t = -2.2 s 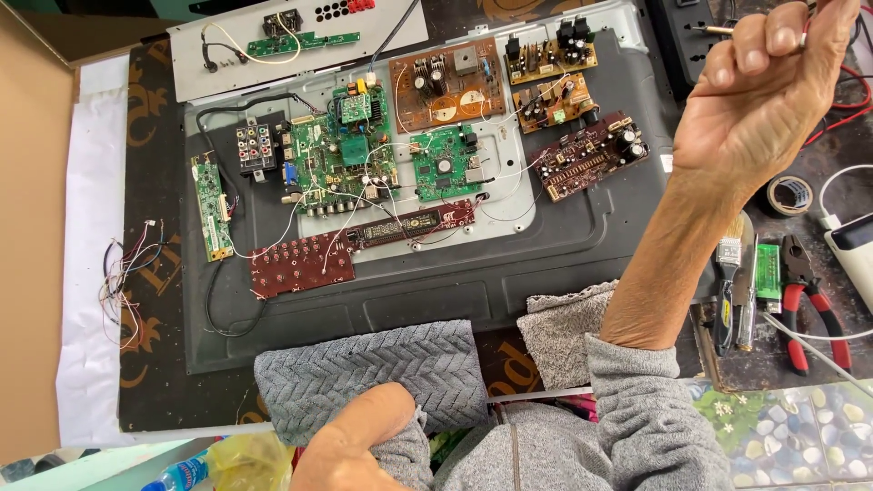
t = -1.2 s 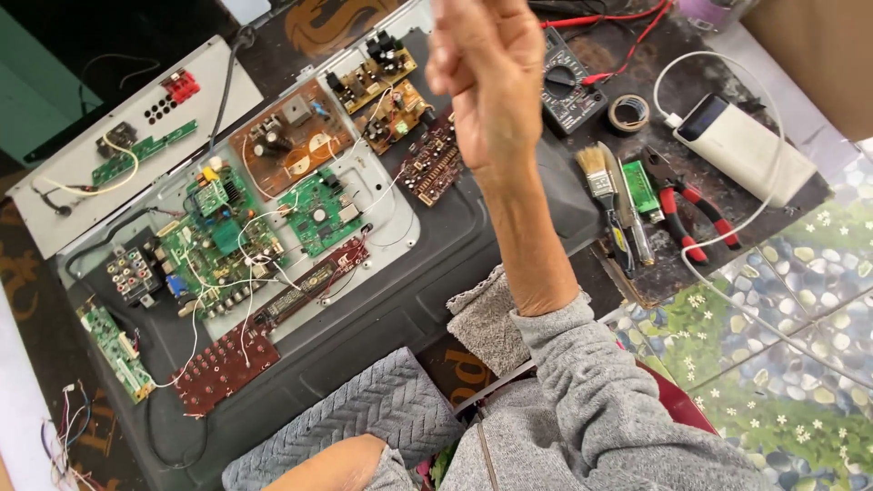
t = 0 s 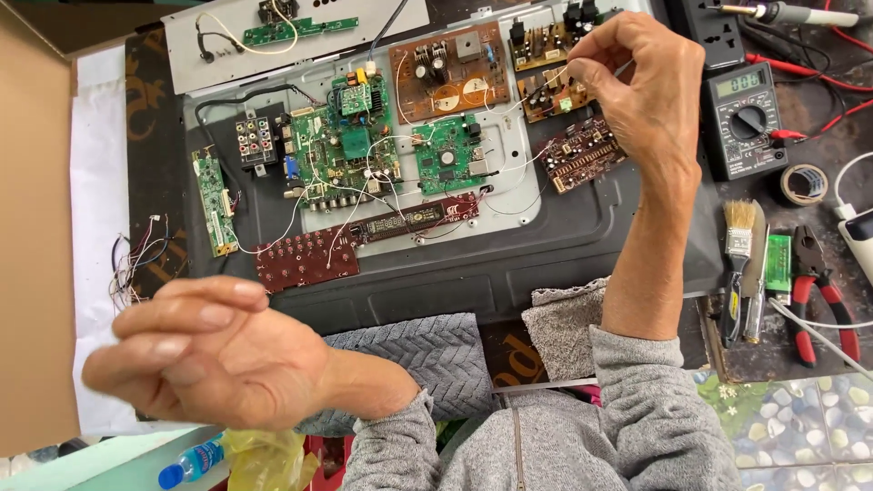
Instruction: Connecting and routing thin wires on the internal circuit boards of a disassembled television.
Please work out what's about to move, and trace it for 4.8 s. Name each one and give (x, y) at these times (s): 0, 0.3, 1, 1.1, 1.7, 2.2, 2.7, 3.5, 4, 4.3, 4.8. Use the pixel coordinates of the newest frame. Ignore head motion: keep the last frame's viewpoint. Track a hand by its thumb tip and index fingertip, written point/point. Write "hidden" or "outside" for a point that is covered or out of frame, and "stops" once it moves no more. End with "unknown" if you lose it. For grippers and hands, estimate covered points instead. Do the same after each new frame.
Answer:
left hand: (171, 358)/(173, 347) (199, 336)/(213, 326) (192, 368)/(206, 355) (181, 377)/(199, 358) (149, 390)/(217, 357) (463, 288)/(452, 257) (465, 283)/(462, 264) (477, 296)/(479, 271) (476, 291)/(481, 265) (471, 287)/(476, 262) (449, 271)/(451, 259)
right hand: (570, 62)/(578, 64) (586, 51)/(591, 56) (609, 32)/(617, 41) (611, 30)/(620, 40) (595, 30)/(604, 40) (456, 240)/(463, 234) (452, 264)/(452, 264) (466, 276)/(458, 268) (461, 270)/(457, 265) (457, 265)/(453, 261) (466, 222)/(463, 217)

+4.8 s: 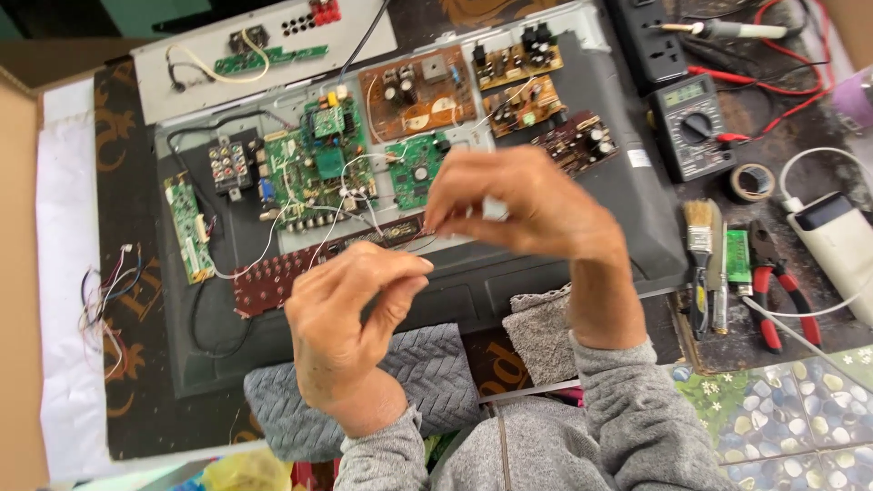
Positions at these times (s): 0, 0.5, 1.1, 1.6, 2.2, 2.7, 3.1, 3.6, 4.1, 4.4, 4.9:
thin white wire: (489, 180) (489, 180) (489, 180) (469, 180) stops
left hand: (422, 279)/(423, 268) (190, 319)/(197, 314) (172, 321)/(185, 316) (394, 189)/(395, 188) (449, 175)/(438, 174) (446, 167)/(448, 169) (447, 168)/(447, 168) (444, 170)/(443, 173) (440, 164)/(442, 168) (442, 163)/(443, 165) (431, 163)/(441, 150)
right hand: (437, 232)/(434, 228) (457, 159)/(457, 156) (467, 192)/(465, 182) (463, 163)/(463, 169) (471, 154)/(459, 165) (459, 161)/(453, 157) (460, 162)/(461, 162) stops

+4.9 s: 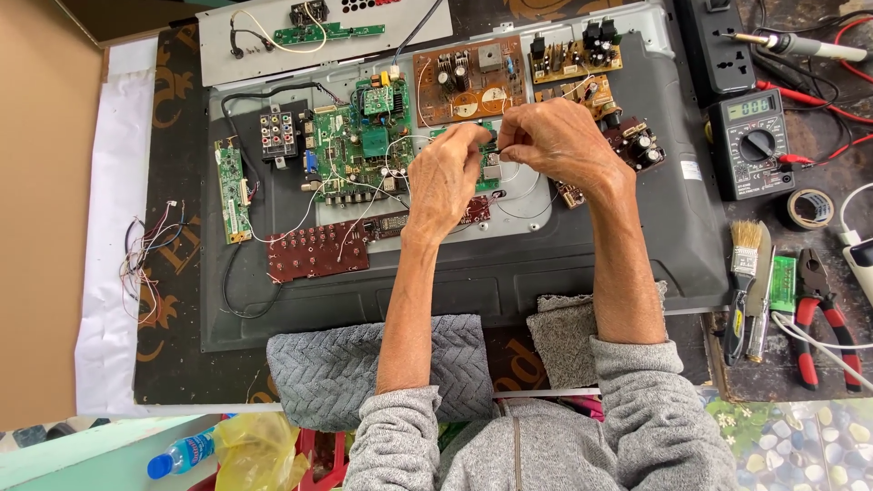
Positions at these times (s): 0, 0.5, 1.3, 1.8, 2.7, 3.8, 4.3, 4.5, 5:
thin black wire: (524, 217) (524, 217) (524, 217) (524, 217) hidden (520, 213) (514, 181) (511, 174) (504, 169)
thin white wire: (510, 172) (534, 160) (534, 160) (534, 160) (534, 160) (534, 160) hidden hidden hidden
left hand: (476, 156)/(488, 144) (478, 148)/(484, 139) (473, 146)/(483, 138) (474, 149)/(482, 142) (543, 232)/(546, 227) (523, 219)/(533, 212) (507, 191)/(502, 196) (498, 190)/(495, 195) (518, 175)/(509, 168)
right hand: (501, 155)/(510, 156) (543, 131)/(539, 125) (597, 144)/(584, 143) (602, 115)/(593, 113) (580, 93)/(575, 100) (568, 106)/(561, 112) (526, 143)/(524, 150) (527, 156)/(524, 162) (510, 158)/(513, 155)

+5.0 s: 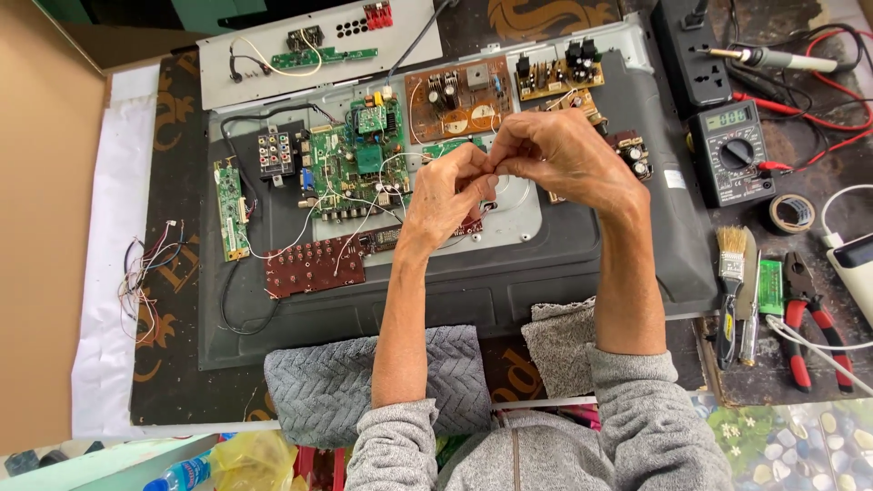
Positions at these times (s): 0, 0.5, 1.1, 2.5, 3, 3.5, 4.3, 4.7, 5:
thin black wire: (491, 181) (488, 177) (487, 173) (484, 174) (487, 174) (490, 170) (495, 165) stops
thin white wire: hidden hidden hidden (499, 173) (502, 173) (509, 171) (521, 168) stops
left hand: (504, 187)/(496, 180) (490, 175)/(492, 174) (488, 174)/(491, 169) (484, 171)/(485, 172) (486, 172)/(486, 173) (469, 168)/(481, 157) (478, 168)/(479, 171) stops
right hand: (495, 170)/(498, 167) (501, 169)/(504, 168) (504, 165)/(504, 164) (504, 160)/(497, 161) (504, 162)/(500, 161) (461, 159)/(460, 148) (594, 53)/(598, 71) (587, 65)/(583, 67) (573, 104)/(564, 93)

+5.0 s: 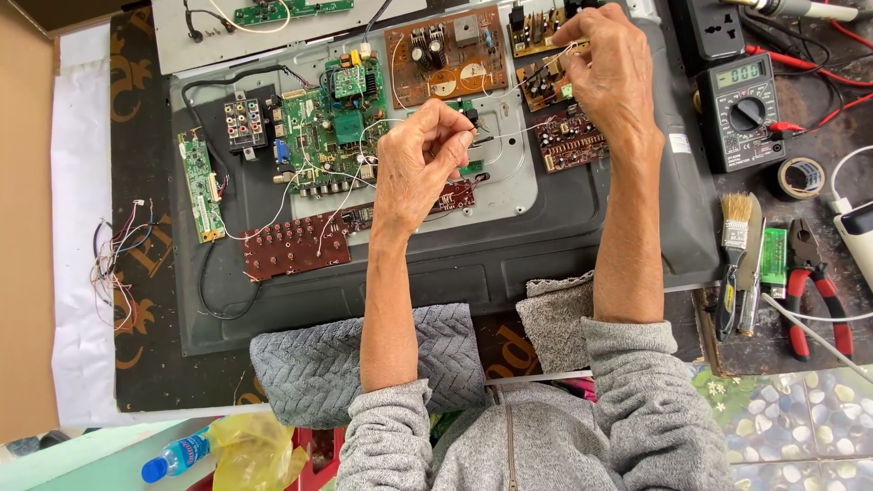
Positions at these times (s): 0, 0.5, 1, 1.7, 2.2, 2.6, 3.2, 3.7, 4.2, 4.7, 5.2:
thin white wire: (511, 134) (512, 135) (512, 135) (513, 136) (512, 135) (501, 137) (496, 143) stops
right hand: (570, 57)/(560, 45) (589, 65)/(576, 47) (594, 69)/(577, 53) (604, 66)/(584, 47) (574, 40)/(553, 28) (475, 114)/(470, 114) (473, 130)/(473, 121) (467, 126)/(472, 116) (468, 115)/(474, 112) (464, 112)/(478, 113) (467, 115)/(480, 116)

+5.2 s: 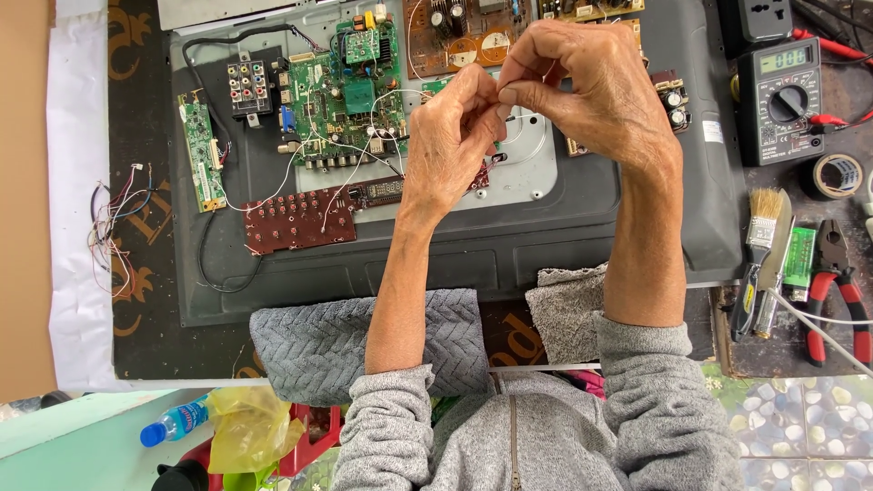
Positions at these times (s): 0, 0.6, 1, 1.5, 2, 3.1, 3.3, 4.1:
right hand: (497, 87)/(512, 89) (499, 86)/(508, 87) (498, 82)/(507, 85) (503, 77)/(511, 81) (509, 59)/(503, 75) (507, 71)/(502, 82) (510, 82)/(502, 85) (498, 83)/(503, 83)

